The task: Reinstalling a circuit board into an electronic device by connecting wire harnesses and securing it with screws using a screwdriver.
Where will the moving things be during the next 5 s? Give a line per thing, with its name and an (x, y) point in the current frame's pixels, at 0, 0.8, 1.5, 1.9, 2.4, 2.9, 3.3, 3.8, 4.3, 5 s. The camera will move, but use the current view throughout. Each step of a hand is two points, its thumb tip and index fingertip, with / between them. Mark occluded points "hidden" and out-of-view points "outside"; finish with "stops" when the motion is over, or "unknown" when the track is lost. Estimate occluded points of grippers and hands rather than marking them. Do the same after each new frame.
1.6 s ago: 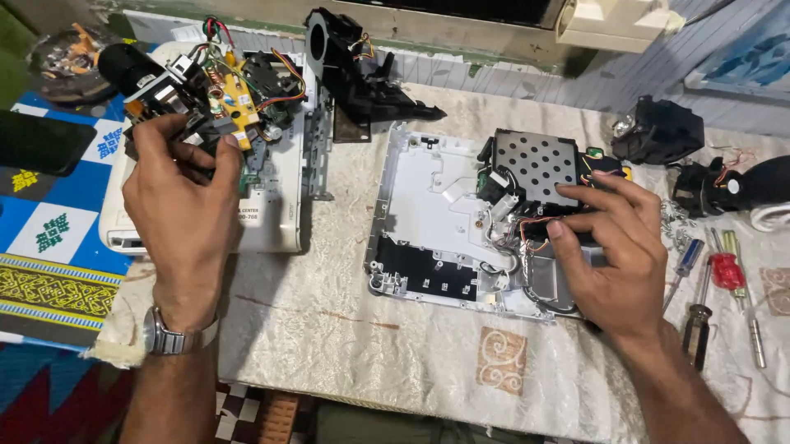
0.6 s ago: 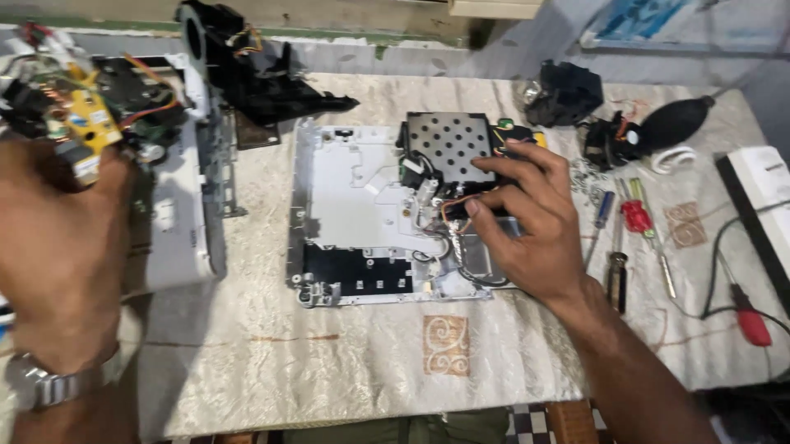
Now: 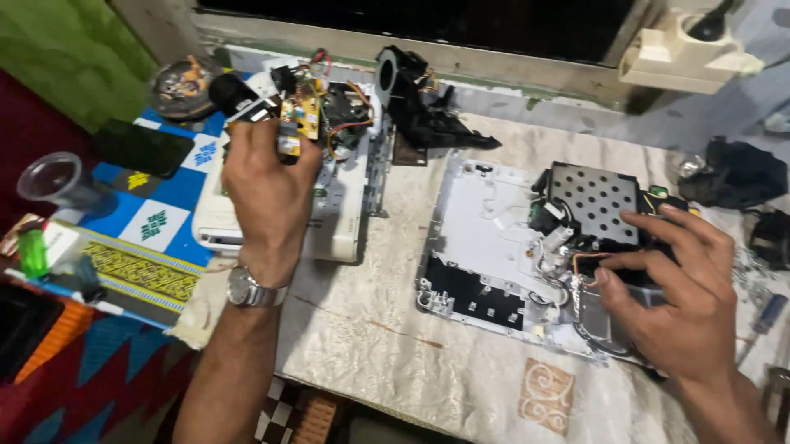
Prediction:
yellow circuit board with black power socket: (302, 109) (292, 83) (451, 122) (522, 249) (505, 253) (518, 218) (567, 266) (556, 269) (497, 265) (485, 279)
left hand: (299, 140)/(280, 125) (291, 122)/(276, 97) (418, 150)/(413, 115) (493, 248)/(500, 220) (483, 256)/(495, 228) (496, 258)/(490, 230) (542, 295)/(554, 308) (502, 264)/(504, 218) (488, 278)/(502, 228) (454, 285)/(461, 253)
right hand: (600, 268)/(609, 259) (598, 269)/(610, 260) (619, 262)/(631, 245) (576, 288)/(609, 238) (574, 285)/(572, 263) (586, 294)/(578, 283) (557, 308)/(547, 259) (541, 314)/(556, 278) (515, 308)/(525, 275) (529, 290)/(522, 276)

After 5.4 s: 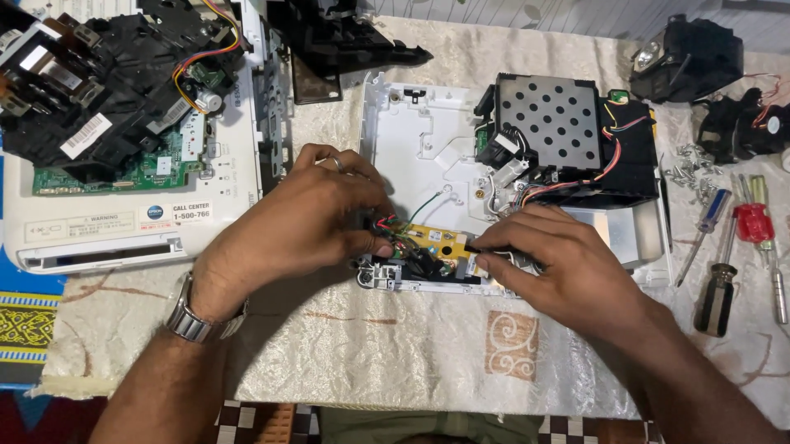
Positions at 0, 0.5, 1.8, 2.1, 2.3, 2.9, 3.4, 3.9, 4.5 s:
black and white wire harness: (518, 261) (505, 259) hidden hidden hidden (509, 266) stops
left hand: (386, 261)/(396, 220) (390, 248)/(388, 215) (383, 250)/(383, 221) (373, 252)/(382, 223) (374, 252)/(377, 229) (381, 241)/(387, 202) (379, 244)/(383, 206) (381, 241)/(371, 219) (388, 241)/(390, 195)
right hand: (476, 262)/(478, 250) (475, 272)/(477, 247) (471, 273)/(468, 260) (469, 278)/(464, 257) (470, 275)/(465, 252) (481, 270)/(474, 252) stops

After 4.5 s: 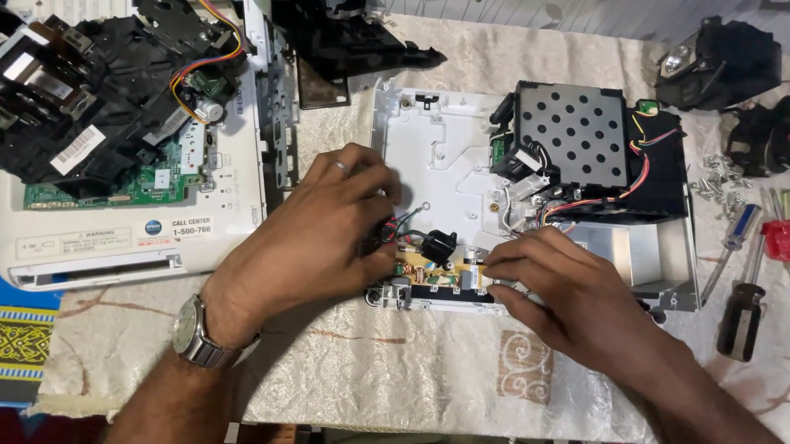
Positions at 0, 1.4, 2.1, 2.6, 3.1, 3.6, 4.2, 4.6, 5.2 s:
yellow circuit board with black power socket: (437, 270) (431, 274) (422, 276) (404, 272) (414, 272) (422, 271) (421, 277) (434, 278) (435, 276)
left hand: (398, 261)/(400, 211) (413, 249)/(387, 233) (401, 245)/(395, 236) (434, 226)/(394, 213) (374, 269)/(380, 240) (399, 295)/(393, 231) (415, 326)/(395, 247) (395, 281)/(394, 259) (398, 258)/(399, 238)
right hand: (493, 294)/(487, 276) (484, 291)/(468, 265) (481, 270)/(441, 256) (423, 255)/(424, 208) (416, 248)/(429, 245) (413, 247)/(436, 267) (412, 251)/(440, 262) (420, 246)/(427, 260) (438, 247)/(433, 256)

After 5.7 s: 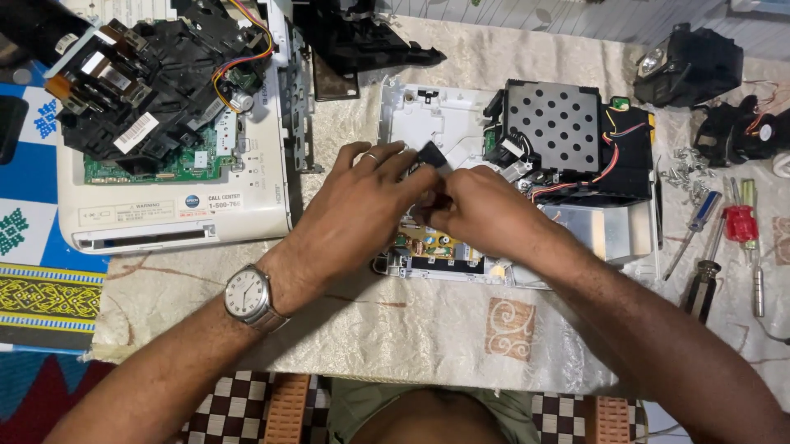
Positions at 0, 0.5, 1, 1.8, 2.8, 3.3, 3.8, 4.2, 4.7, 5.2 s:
yellow circuit board with black power socket: (432, 244) (433, 244) (424, 248) (418, 245) (423, 226) (424, 221) (435, 215) (436, 223) stops
left hand: (404, 193)/(433, 181) (404, 212)/(412, 217) (395, 215)/(406, 217) (397, 203)/(413, 214) (386, 204)/(397, 146) (388, 193)/(394, 139) (391, 199)/(393, 139) (384, 204)/(397, 145) stops
right hand: (436, 218)/(437, 221) (446, 222)/(437, 223) (426, 242)/(430, 237) (429, 232)/(440, 235) (454, 235)/(419, 221) (477, 230)/(430, 213) (514, 220)/(472, 204) (515, 247)/(474, 255) (543, 248)/(473, 232) (536, 223)/(499, 206)

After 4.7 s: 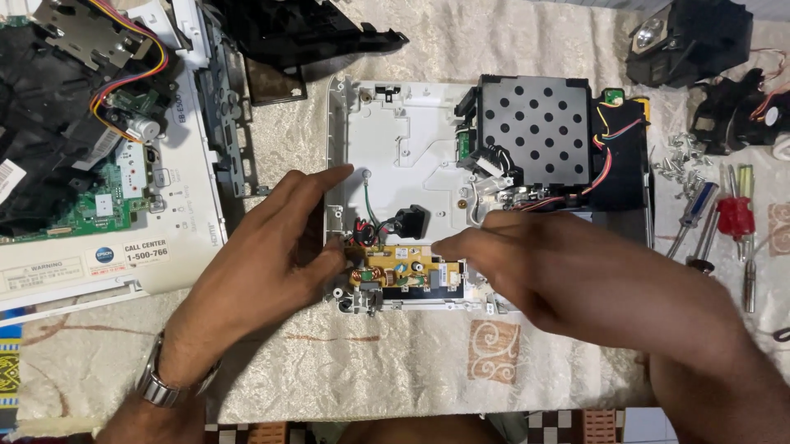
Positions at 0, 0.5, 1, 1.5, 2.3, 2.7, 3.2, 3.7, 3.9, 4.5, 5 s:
yellow circuit board with black power socket: (405, 268) (407, 269) (402, 271) (400, 271) (400, 270) (400, 271) (399, 274) (428, 295) (407, 285) (357, 260) (412, 294)
black and white wire harness: (480, 263) (480, 263) (480, 263) (469, 261) hidden hidden hidden (501, 278) (504, 280) (502, 275) (496, 283)
left hand: (337, 248)/(350, 172) (338, 251)/(352, 173) (335, 254)/(348, 172) (334, 254)/(347, 170) (339, 255)/(345, 168) (339, 254)/(347, 170) (340, 257)/(346, 166) (376, 274)/(389, 231) (461, 311)/(473, 273) (471, 307)/(464, 291) (373, 253)/(394, 210)
right hand: (527, 281)/(447, 264) (518, 261)/(475, 242) (512, 272)/(481, 254) (496, 293)/(495, 295) (478, 284)/(490, 284) (480, 283)/(488, 284) (464, 285)/(471, 293) (536, 271)/(531, 287) (545, 285)/(546, 307) (548, 278)/(572, 294) (520, 306)/(506, 287)

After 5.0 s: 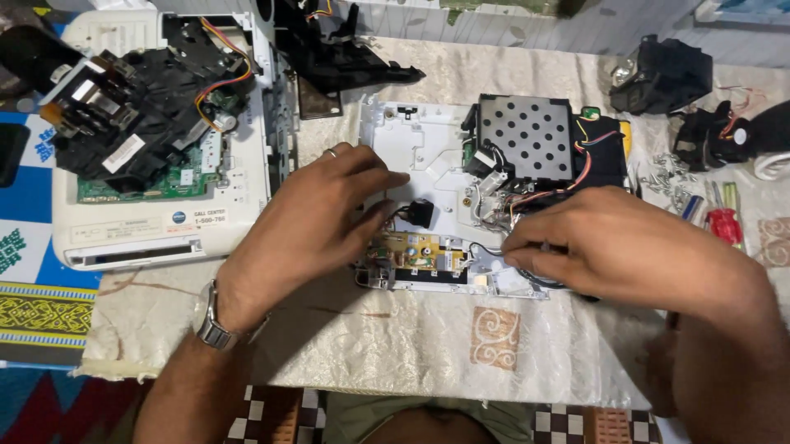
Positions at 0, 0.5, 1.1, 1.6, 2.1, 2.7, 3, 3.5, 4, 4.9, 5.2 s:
left hand: (387, 216)/(405, 182) (372, 232)/(385, 221) (382, 279)/(400, 237) (335, 254)/(395, 213) (334, 241)/(383, 237) (355, 177)/(380, 150) (367, 175)/(387, 135) (380, 180)/(393, 140) (348, 142)/(362, 122) (357, 165)/(369, 111) (346, 157)/(361, 121)
right hand: (508, 267)/(499, 259) (414, 246)/(404, 196) (411, 253)/(399, 233) (413, 244)/(409, 220) (389, 329)/(376, 297) (480, 238)/(514, 255) (496, 224)/(509, 213) (532, 192)/(548, 176) (541, 178)/(576, 179) (560, 156)/(579, 163) (569, 151)/(593, 159)

